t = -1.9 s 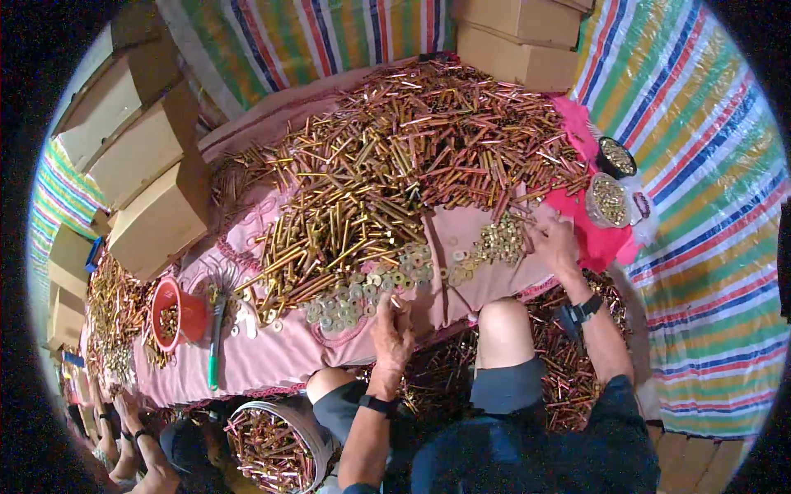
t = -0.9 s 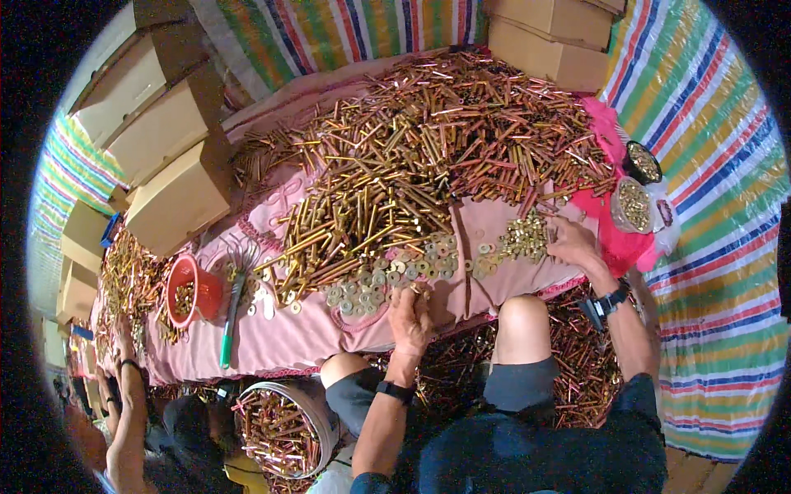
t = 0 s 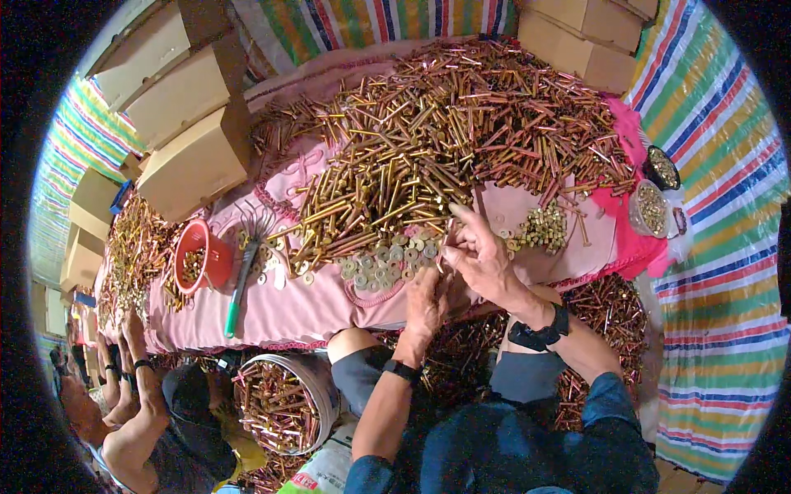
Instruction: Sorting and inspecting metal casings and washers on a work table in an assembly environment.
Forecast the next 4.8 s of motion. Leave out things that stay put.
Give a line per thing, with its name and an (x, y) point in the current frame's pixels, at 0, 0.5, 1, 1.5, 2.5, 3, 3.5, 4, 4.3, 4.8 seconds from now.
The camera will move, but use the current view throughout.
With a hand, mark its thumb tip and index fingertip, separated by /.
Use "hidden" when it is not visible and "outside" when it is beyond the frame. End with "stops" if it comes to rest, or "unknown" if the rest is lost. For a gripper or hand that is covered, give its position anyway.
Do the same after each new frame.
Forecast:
right hand: (450, 251)/(453, 208) (449, 255)/(456, 207) (451, 263)/(458, 216) (452, 283)/(444, 250) (469, 252)/(461, 245) (450, 264)/(443, 257) (444, 270)/(445, 256) (444, 276)/(446, 263) (441, 277)/(449, 261) (440, 275)/(450, 267)

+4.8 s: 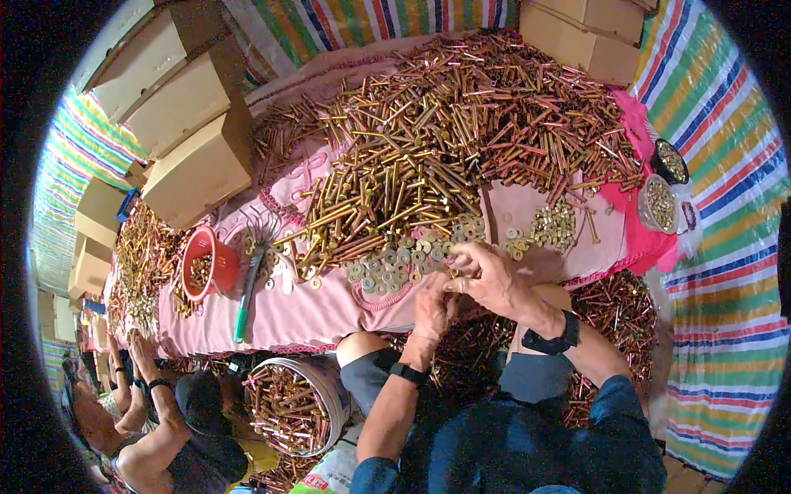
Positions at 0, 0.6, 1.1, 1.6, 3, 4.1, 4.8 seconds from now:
brass-colored bolt: (449, 280) (449, 283) (479, 309) hidden hidden hidden hidden
left hand: (452, 294)/(451, 283) (454, 292)/(451, 283) (463, 304)/(470, 287) (452, 285)/(443, 271) (455, 277)/(449, 278) (458, 278)/(455, 266) (457, 282)/(448, 262)
right hand: (448, 278)/(458, 269) (452, 282)/(461, 269) (457, 231)/(455, 220) (466, 279)/(469, 278) (482, 248)/(481, 245) (464, 271)/(465, 266) (455, 283)/(447, 269)

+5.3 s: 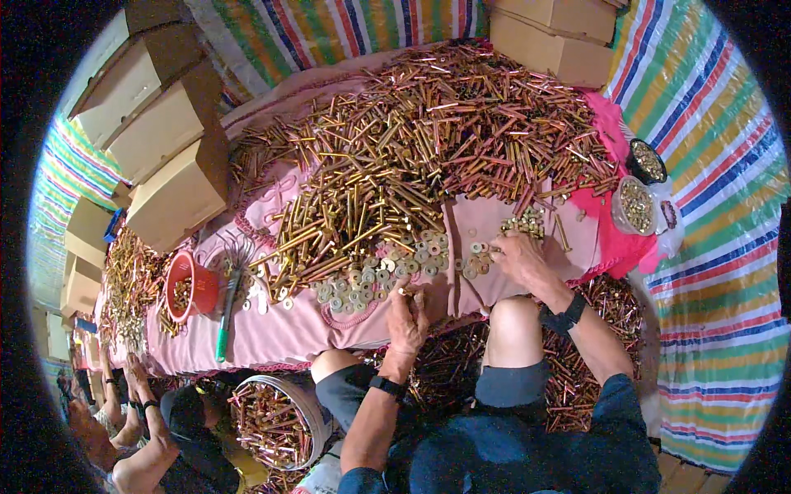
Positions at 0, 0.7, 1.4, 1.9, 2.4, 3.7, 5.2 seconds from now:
brass-colored bolt: hidden hidden hidden hidden hidden (402, 246) (415, 293)
left hand: (418, 294)/(407, 278) (424, 302)/(415, 277) (426, 303)/(416, 279) (423, 307)/(418, 282) (423, 309)/(417, 294) (422, 311)/(429, 303) (423, 296)/(421, 293)
right hand: (497, 259)/(498, 246) (420, 288)/(418, 281) (419, 287)/(413, 279) (420, 286)/(413, 283) (414, 295)/(410, 274) (411, 257)/(421, 257) (433, 267)/(436, 268)

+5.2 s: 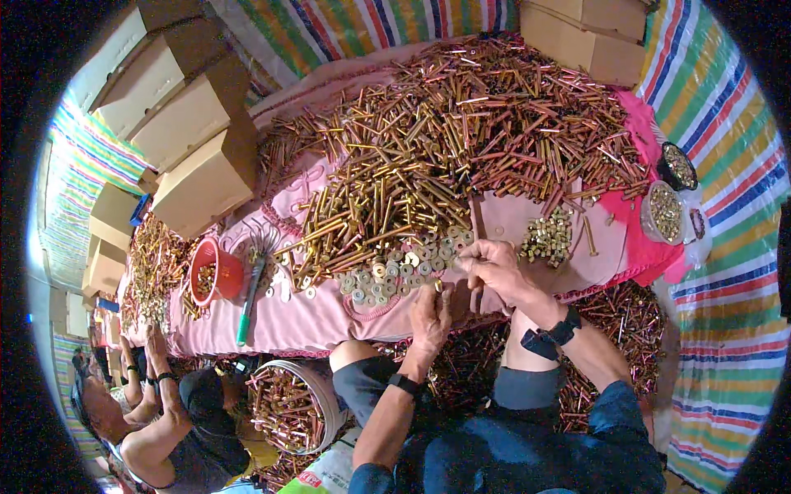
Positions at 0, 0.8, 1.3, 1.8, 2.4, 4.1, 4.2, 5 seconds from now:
long bolt with flared end: (590, 236) hidden hidden (468, 234) (467, 252) hidden hidden hidden
left hand: (447, 291)/(445, 288) (436, 291)/(425, 277) (439, 285)/(439, 283) (439, 288)/(438, 284) (443, 287)/(440, 287) (450, 289)/(448, 282) stops
right hand: (458, 263)/(461, 264) (563, 224)/(571, 222) (567, 237)/(571, 240) (479, 248)/(482, 250) (527, 228)/(532, 226) (466, 261)/(462, 254) (466, 261)/(462, 254) (456, 249)/(454, 231)

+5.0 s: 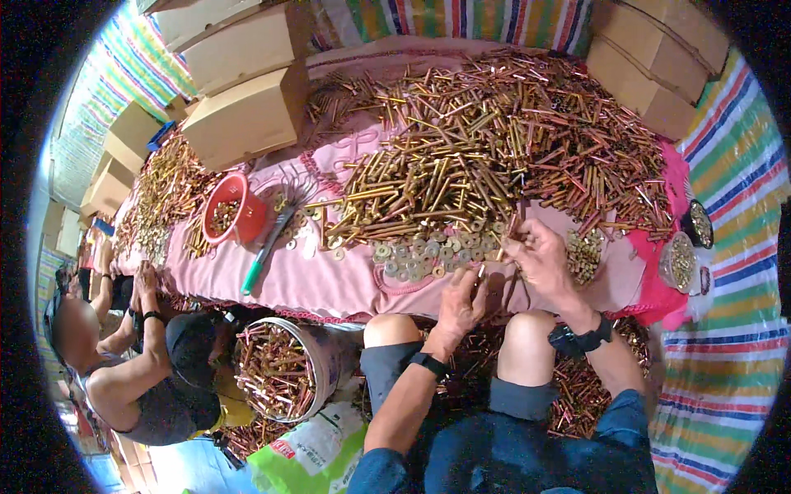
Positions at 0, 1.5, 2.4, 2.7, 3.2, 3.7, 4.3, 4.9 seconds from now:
brass-colored bolt: (480, 273) (476, 272) (493, 260) (495, 259) (493, 266) (486, 275) (493, 283) hidden
left hand: (485, 282)/(484, 272) (482, 279)/(478, 271) (494, 280)/(488, 269) (493, 283)/(492, 263) (487, 282)/(488, 263) (486, 291)/(490, 270) (494, 293)/(489, 287) (487, 284)/(477, 293)
right hand: (506, 244)/(507, 227) (506, 257)/(502, 249) (504, 258)/(498, 254) (510, 259)/(506, 255) (504, 257)/(502, 247) (492, 270)/(494, 259) (492, 271)/(499, 267) (465, 229)/(480, 234)

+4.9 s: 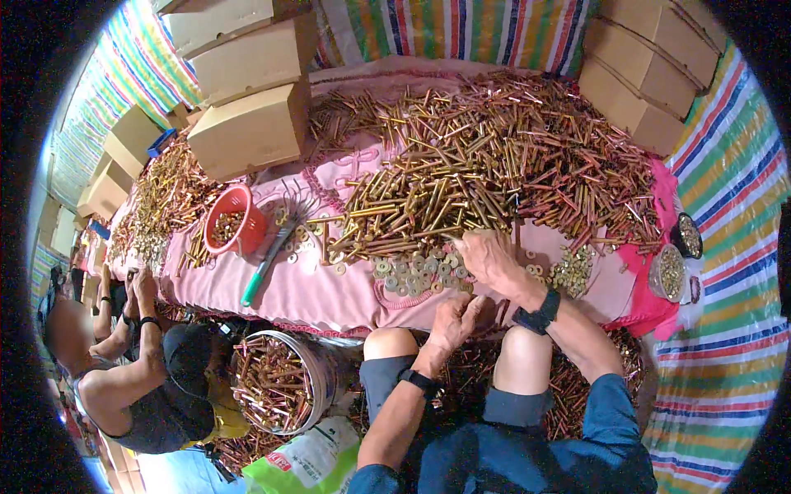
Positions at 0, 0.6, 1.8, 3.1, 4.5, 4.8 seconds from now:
brass-colored bolt: (455, 240) (482, 290) (475, 291) stops
left hand: (483, 299)/(473, 308) (471, 302)/(474, 288) (477, 299)/(479, 286) stops
right hand: (462, 246)/(475, 251) (497, 295)/(498, 301) (492, 274)/(496, 271) (524, 258)/(530, 253) (524, 265)/(524, 262) (570, 258)/(569, 256)

